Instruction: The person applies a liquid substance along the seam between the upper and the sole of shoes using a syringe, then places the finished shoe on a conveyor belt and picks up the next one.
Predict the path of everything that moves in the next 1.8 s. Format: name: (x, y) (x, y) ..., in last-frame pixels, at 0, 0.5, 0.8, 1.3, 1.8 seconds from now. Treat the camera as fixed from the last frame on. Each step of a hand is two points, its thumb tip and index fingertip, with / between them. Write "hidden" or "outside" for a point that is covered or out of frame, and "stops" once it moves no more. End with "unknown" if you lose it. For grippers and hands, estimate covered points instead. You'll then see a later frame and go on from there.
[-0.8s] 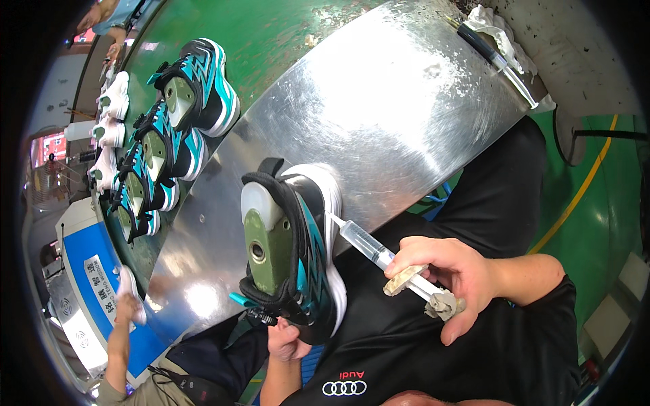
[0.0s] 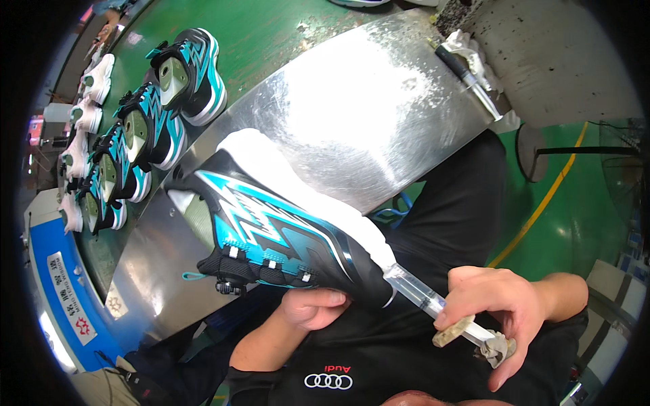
black and teal sneaker: (284, 228) (310, 205) (311, 197) (301, 172) (302, 170)
clear syringe with taped plunger: (439, 309) (486, 292) (471, 287) (450, 270) (444, 268)
left hand: (333, 299)/(353, 250) (379, 241)/(385, 207) (382, 222)/(381, 191) (374, 209)/(395, 174) (373, 204)/(402, 173)
right hand: (480, 391)/(437, 322) (493, 388)/(483, 322) (467, 381)/(466, 322) (430, 338)/(435, 305) (427, 325)/(431, 297)

